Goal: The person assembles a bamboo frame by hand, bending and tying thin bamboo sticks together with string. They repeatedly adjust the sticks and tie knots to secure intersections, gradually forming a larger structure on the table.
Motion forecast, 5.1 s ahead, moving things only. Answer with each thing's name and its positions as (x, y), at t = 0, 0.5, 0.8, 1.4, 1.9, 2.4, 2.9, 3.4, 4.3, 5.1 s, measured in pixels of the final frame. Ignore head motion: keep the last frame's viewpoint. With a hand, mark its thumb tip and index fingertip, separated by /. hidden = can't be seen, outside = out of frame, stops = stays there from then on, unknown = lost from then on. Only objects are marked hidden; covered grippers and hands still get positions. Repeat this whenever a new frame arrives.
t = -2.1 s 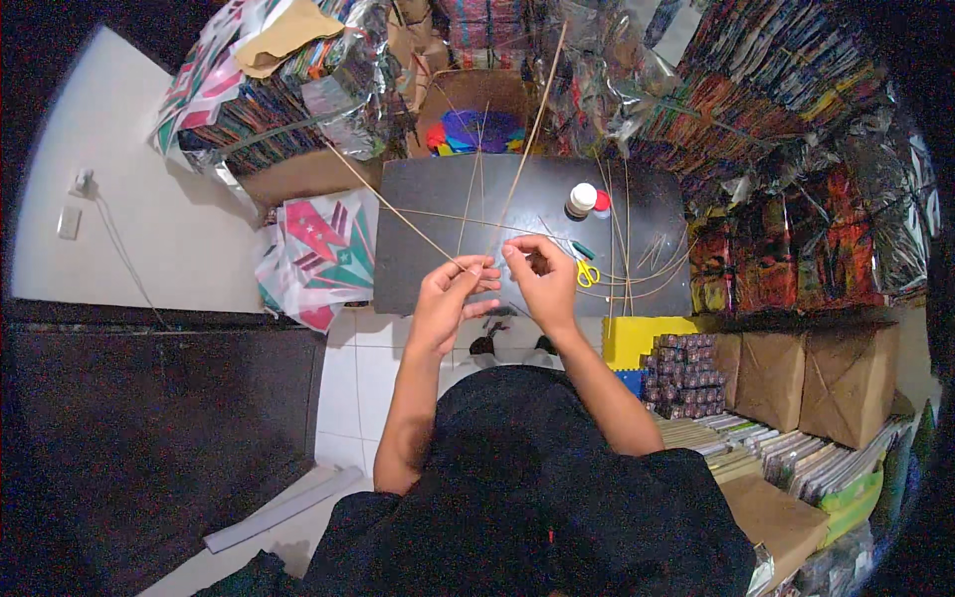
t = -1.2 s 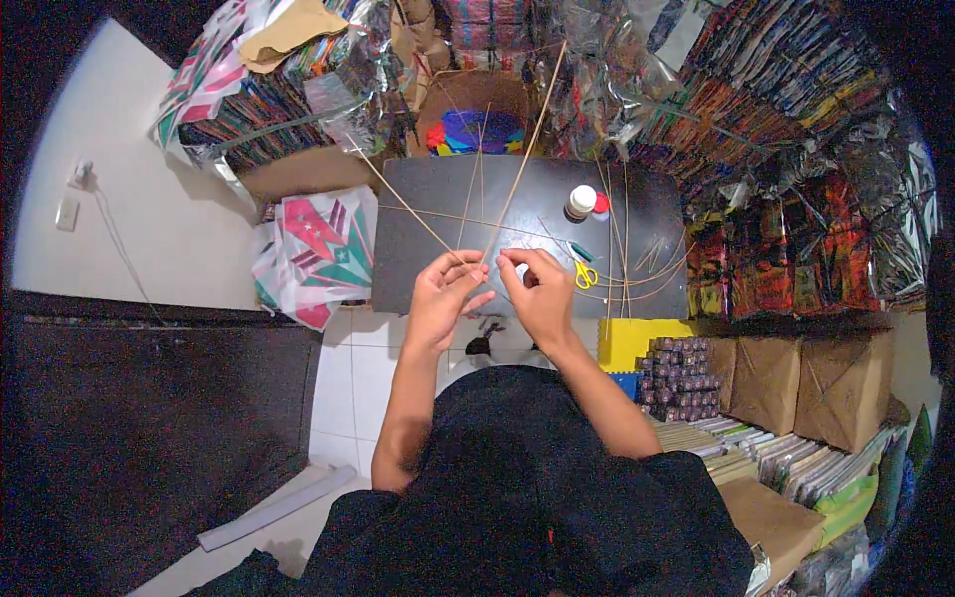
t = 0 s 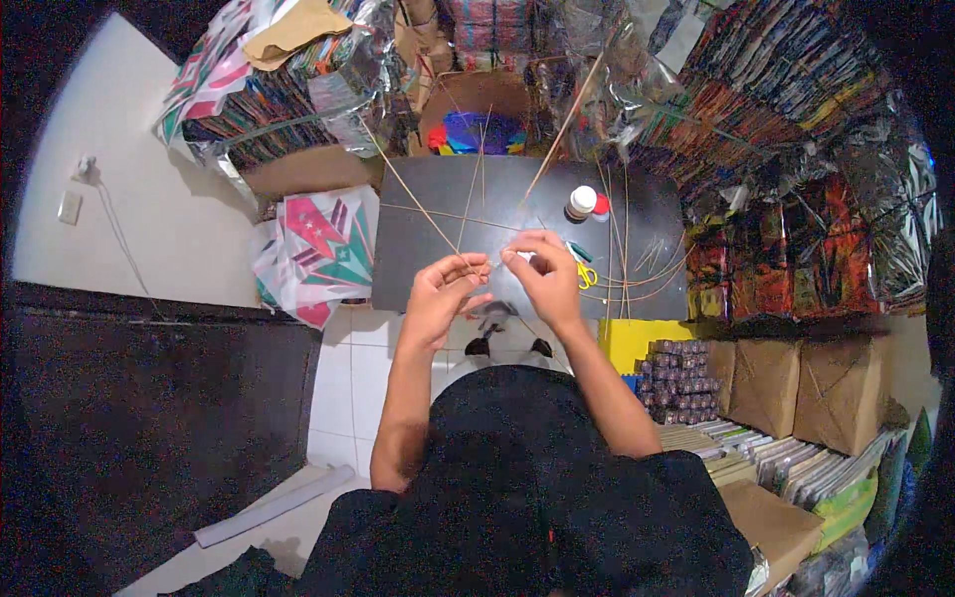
cross-shaped bamboo kite frame: (485, 281) (479, 284) (476, 268) (470, 262) (427, 265) (402, 320) (403, 322) (406, 326) stops
left hand: (479, 278)/(482, 260) (473, 285)/(467, 252) (471, 275)/(448, 243) (536, 367)/(542, 361) (513, 353)/(512, 352) (505, 353)/(507, 353) (515, 339)/(515, 335) (534, 342)/(535, 333) (524, 303)/(525, 290) (526, 310)/(527, 303)
right hand: (509, 258)/(509, 250) (522, 220)/(518, 216) (528, 202)/(524, 201) (522, 199)/(520, 199) (524, 206)/(520, 205) (542, 263)/(539, 262) (518, 284)/(517, 282) (525, 288)/(523, 284) (535, 303)/(535, 295) (541, 312)/(542, 304)

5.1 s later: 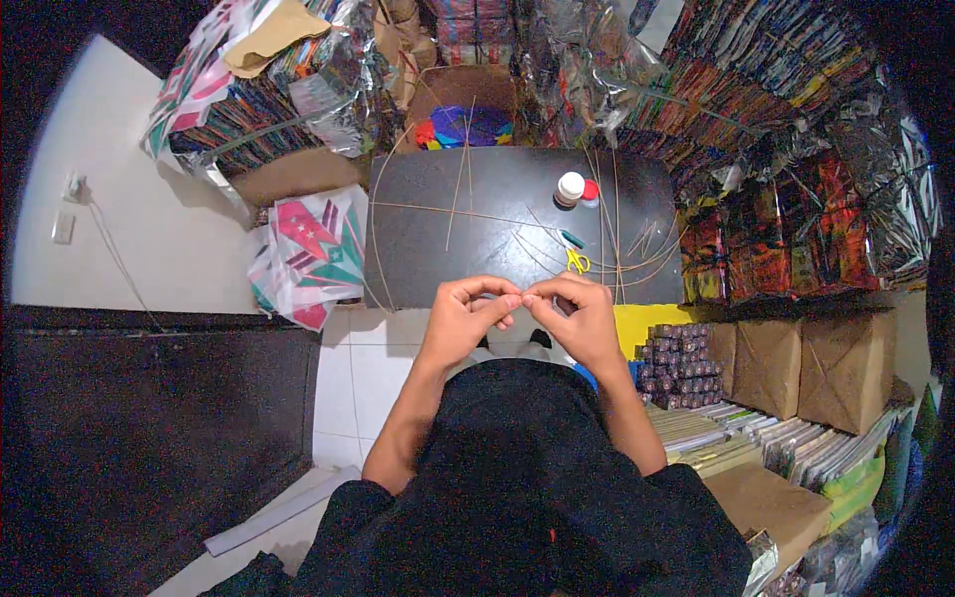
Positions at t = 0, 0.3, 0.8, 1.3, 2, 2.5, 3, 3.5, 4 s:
left hand: (515, 299)/(516, 293) (514, 302)/(515, 296) (512, 309)/(512, 304) (511, 316)/(510, 311) (500, 321)/(499, 312) (499, 325)/(496, 315) (490, 322)/(489, 306) (492, 306)/(489, 299) (501, 305)/(497, 295)
right hand: (530, 301)/(531, 293) (529, 309)/(533, 299) (525, 310)/(527, 305) (524, 308)/(524, 302) (513, 316)/(512, 310) (514, 316)/(513, 304) (507, 327)/(504, 317) (522, 303)/(522, 299) (511, 303)/(507, 301)

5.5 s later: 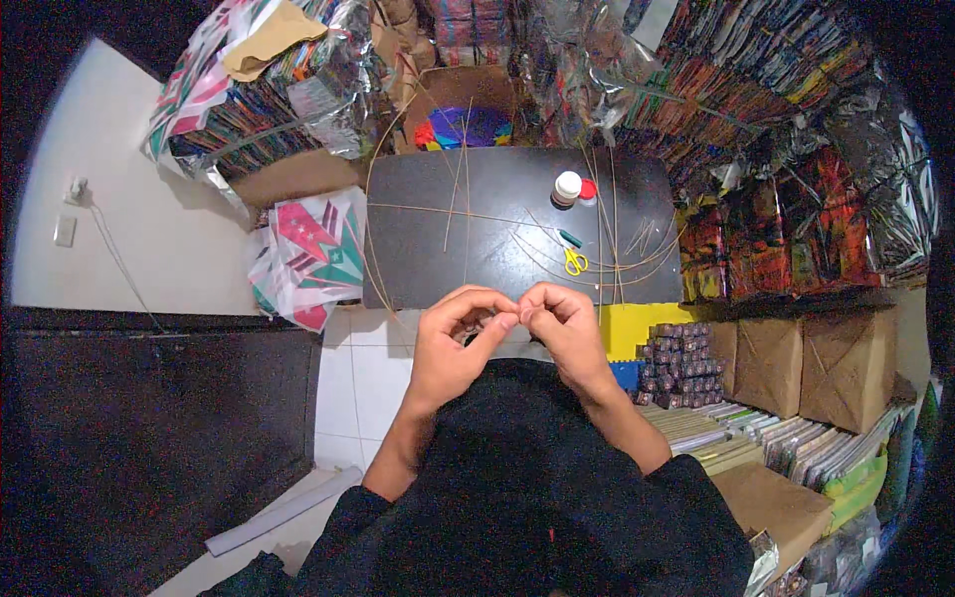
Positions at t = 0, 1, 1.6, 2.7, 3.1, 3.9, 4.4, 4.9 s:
cross-shaped bamboo kite frame: (404, 327) (395, 323) (391, 333) (387, 335) (389, 335) (412, 326) (464, 324) (503, 302)
left hand: (509, 319)/(509, 308) (495, 301)/(494, 292) (497, 309)/(494, 295) (504, 325)/(507, 308) (505, 330)/(506, 318) (530, 318)/(534, 270) (381, 273)/(360, 265) (415, 252)/(403, 238)
right hand: (520, 310)/(518, 316) (511, 299)/(501, 303) (514, 300)/(501, 302) (513, 311)/(508, 319) (519, 319)/(516, 328) (547, 305)/(538, 299) (651, 254)/(643, 248) (666, 237)/(657, 228)

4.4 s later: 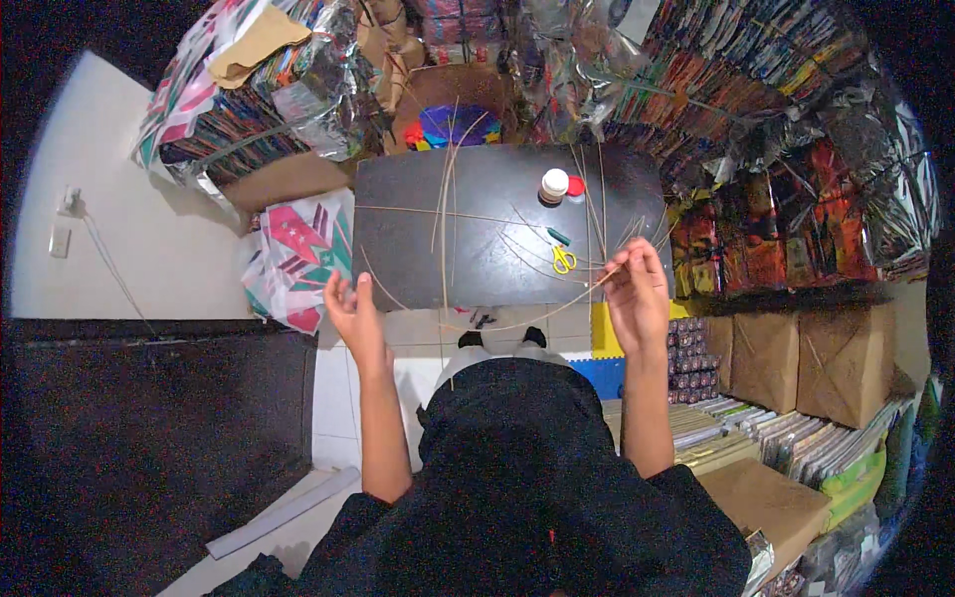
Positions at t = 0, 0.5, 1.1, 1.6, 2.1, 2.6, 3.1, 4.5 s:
cross-shaped bamboo kite frame: (448, 327) (487, 303) (503, 280) (505, 296) (484, 325) (483, 333) (485, 331) (493, 328)
left hand: (366, 277)/(346, 269) (400, 255)/(388, 240) (403, 242)/(382, 235) (422, 278)/(362, 248) (408, 310)/(356, 258) (404, 318)/(367, 255) (405, 317)/(362, 261) (442, 326)/(374, 282)
right hand: (637, 253)/(628, 246) (654, 234)/(645, 225) (619, 229)/(640, 211) (606, 237)/(630, 211) (575, 259)/(598, 206) (573, 267)/(578, 207) (574, 262)/(590, 209) (540, 305)/(581, 244)

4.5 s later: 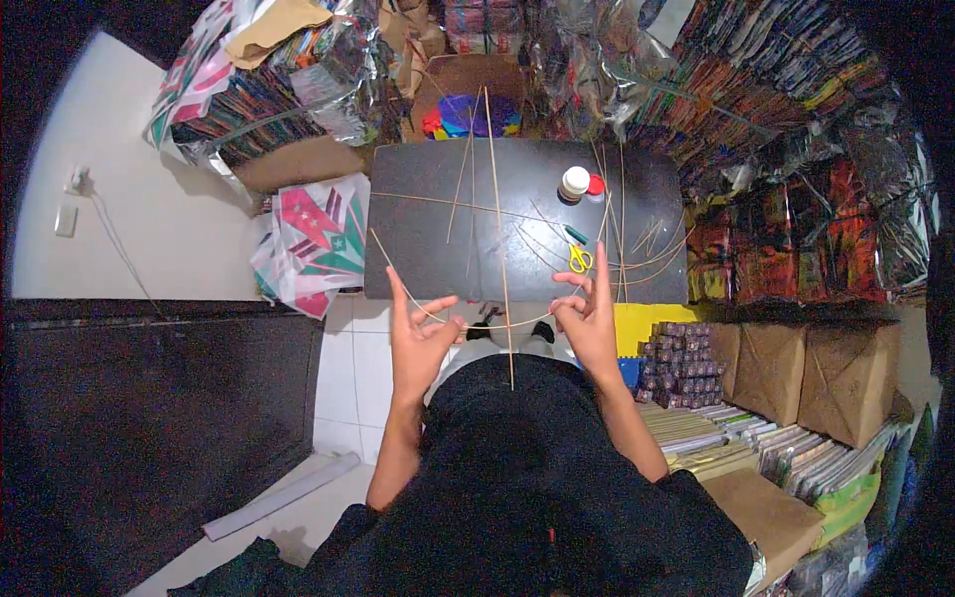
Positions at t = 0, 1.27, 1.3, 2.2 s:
cross-shaped bamboo kite frame: (509, 325) (501, 330) (500, 330) (501, 297)
left hand: (458, 320)/(389, 272) (449, 320)/(402, 250) (450, 321)/(402, 250) (445, 297)/(388, 276)
right hand: (557, 305)/(601, 245) (550, 309)/(573, 241) (550, 308)/(573, 241) (515, 316)/(526, 279)

